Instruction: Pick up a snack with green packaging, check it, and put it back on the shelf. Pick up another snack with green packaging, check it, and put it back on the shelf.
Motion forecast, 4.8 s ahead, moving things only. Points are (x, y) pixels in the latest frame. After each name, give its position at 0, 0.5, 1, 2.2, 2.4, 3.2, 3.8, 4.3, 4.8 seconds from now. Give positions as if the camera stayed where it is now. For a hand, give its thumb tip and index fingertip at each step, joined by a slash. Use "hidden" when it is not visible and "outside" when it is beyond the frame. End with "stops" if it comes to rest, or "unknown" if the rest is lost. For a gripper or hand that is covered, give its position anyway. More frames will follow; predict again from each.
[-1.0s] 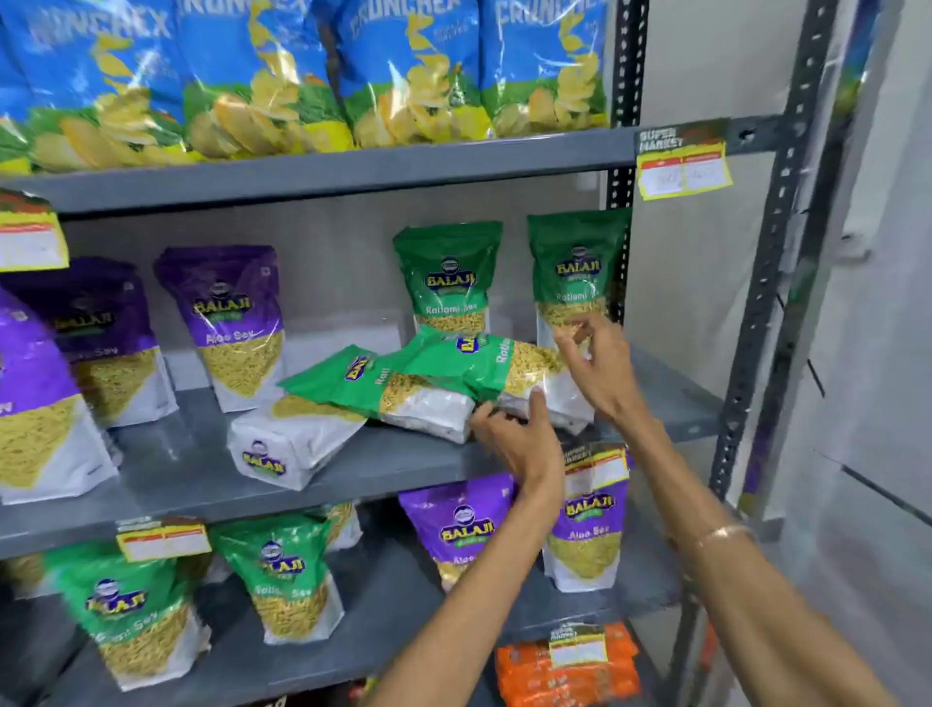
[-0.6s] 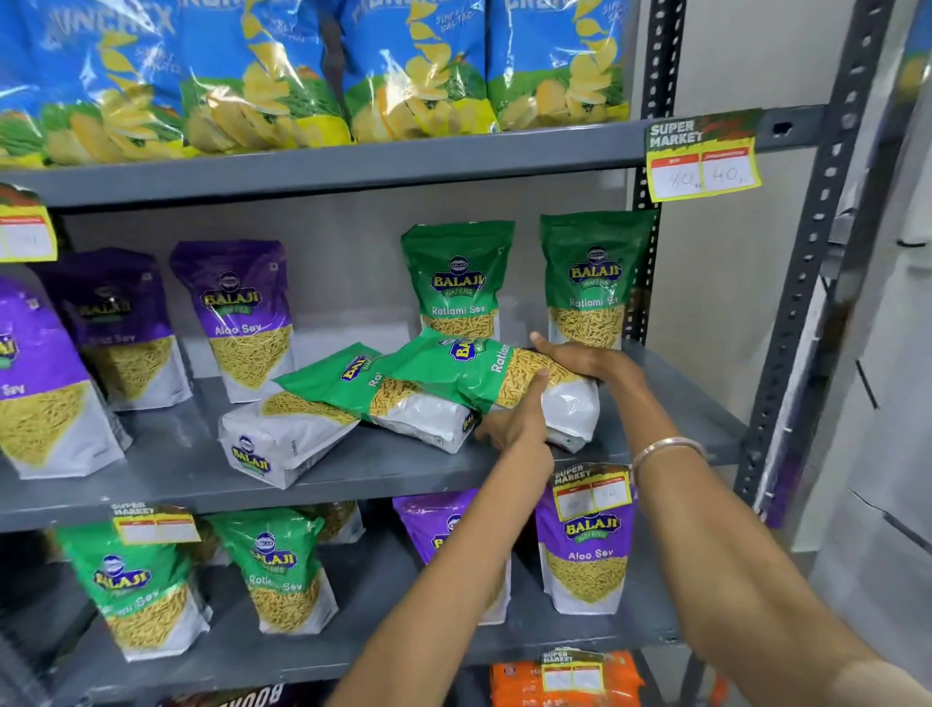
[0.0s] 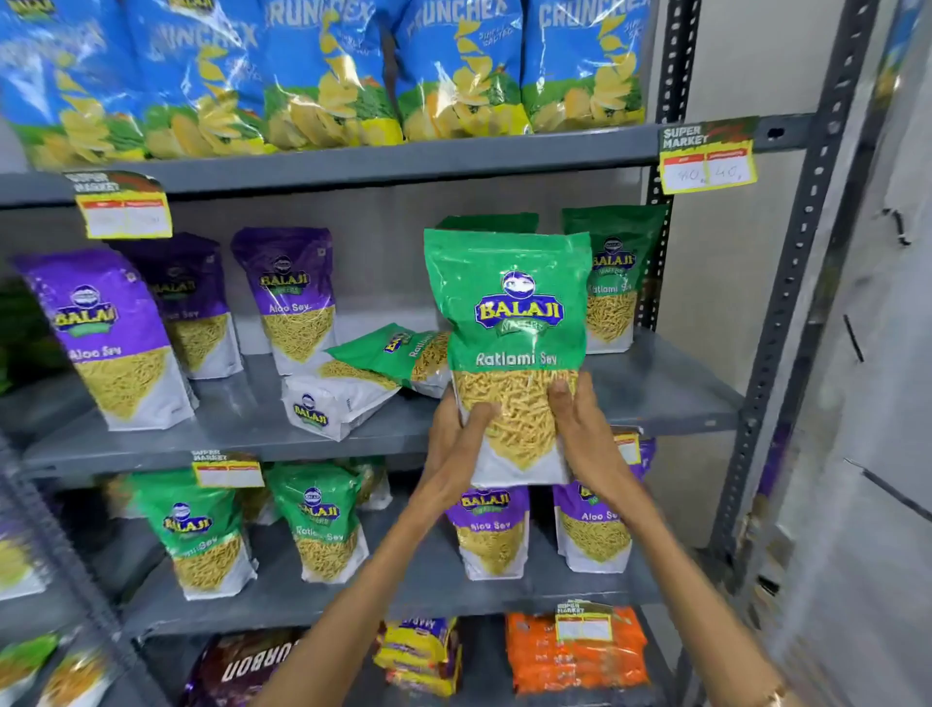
green Balaji Ratlami Sev packet: (513, 354) (466, 292) (536, 330) (639, 304) stops
green Balaji Ratlami Sev packet: (406, 359) (406, 359) (406, 359) (406, 359) (441, 355) (427, 333) (424, 322) (490, 319) (497, 307)
left hand: (501, 402)/(492, 384) (431, 373)/(414, 316) (525, 382)/(497, 345) (512, 344)/(493, 333) (456, 353)/(414, 393) (416, 403)/(416, 363) (403, 415)/(391, 341) (474, 383)/(463, 349) (478, 364)/(469, 345)
right hand: (554, 384)/(543, 371) (551, 362)/(528, 335) (542, 413)/(568, 362) (552, 326)/(553, 330) (482, 311)/(480, 339) (443, 401)/(467, 374) (450, 414)/(475, 366) (497, 377)/(512, 347) (503, 360)/(535, 340)

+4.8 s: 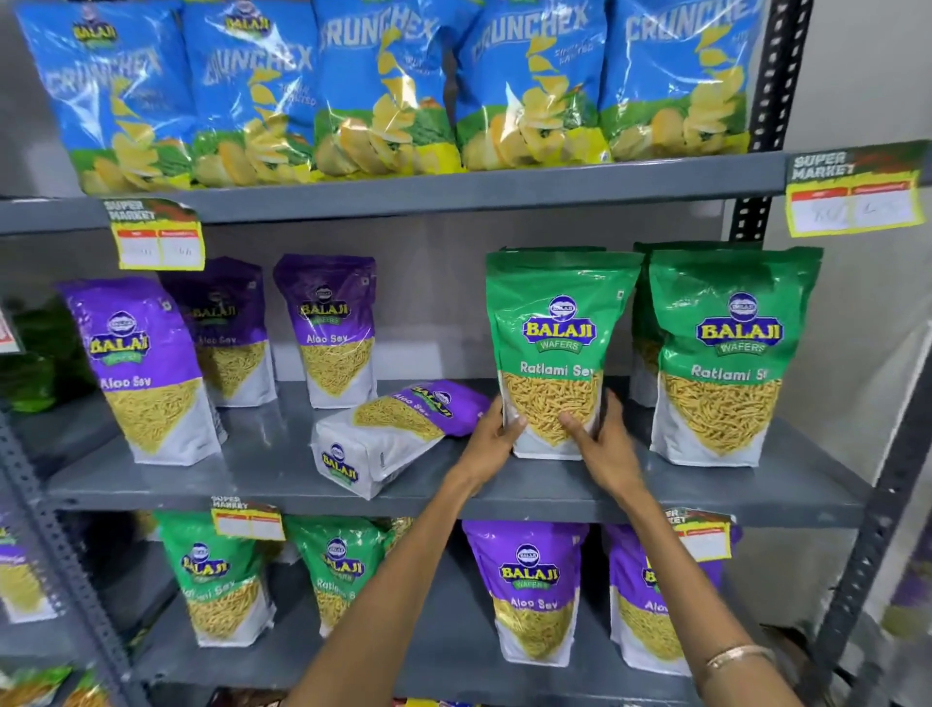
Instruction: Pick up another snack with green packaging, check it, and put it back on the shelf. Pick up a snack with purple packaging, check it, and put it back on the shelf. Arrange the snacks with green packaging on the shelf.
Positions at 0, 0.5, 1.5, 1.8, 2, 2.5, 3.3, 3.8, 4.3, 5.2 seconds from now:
purple Balaji Aloo Sev packet: (396, 430) (404, 430) (363, 392) (347, 376) (348, 378) (340, 377) (302, 363) (306, 364) (288, 368) (288, 368)
left hand: (531, 421)/(520, 395) (358, 386)/(358, 366) (325, 483)/(311, 405) (314, 493)/(285, 400) (317, 495)/(286, 402) (318, 451)/(304, 402) (277, 454)/(270, 409) (279, 465)/(274, 421) (374, 451)/(363, 427) (524, 450)/(508, 416)
right hand: (561, 418)/(597, 394) (435, 415)/(447, 458) (360, 434)/(382, 391) (328, 436)/(360, 366) (319, 447)/(367, 365) (343, 449)/(369, 398) (293, 448)/(326, 401) (285, 458)/(333, 413) (434, 458)/(428, 457) (553, 451)/(574, 414)

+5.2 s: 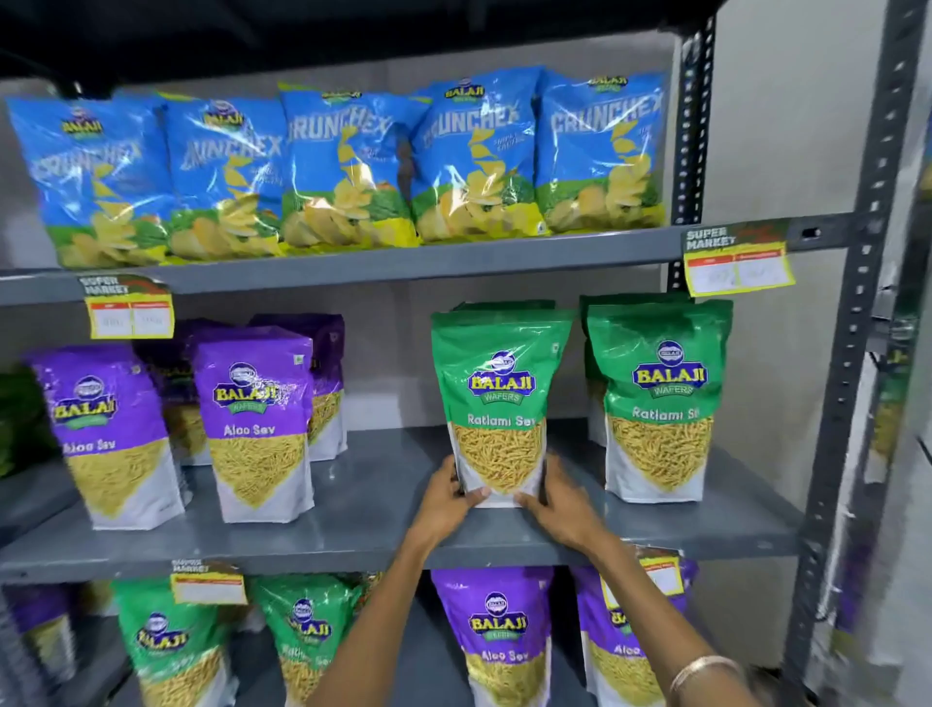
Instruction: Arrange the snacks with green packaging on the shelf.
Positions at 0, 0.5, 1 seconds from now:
left hand: (486, 494)/(472, 461) (498, 494)/(480, 462) (619, 471)/(590, 429)
right hand: (513, 493)/(533, 457) (522, 497)/(538, 454) (649, 443)/(714, 418)

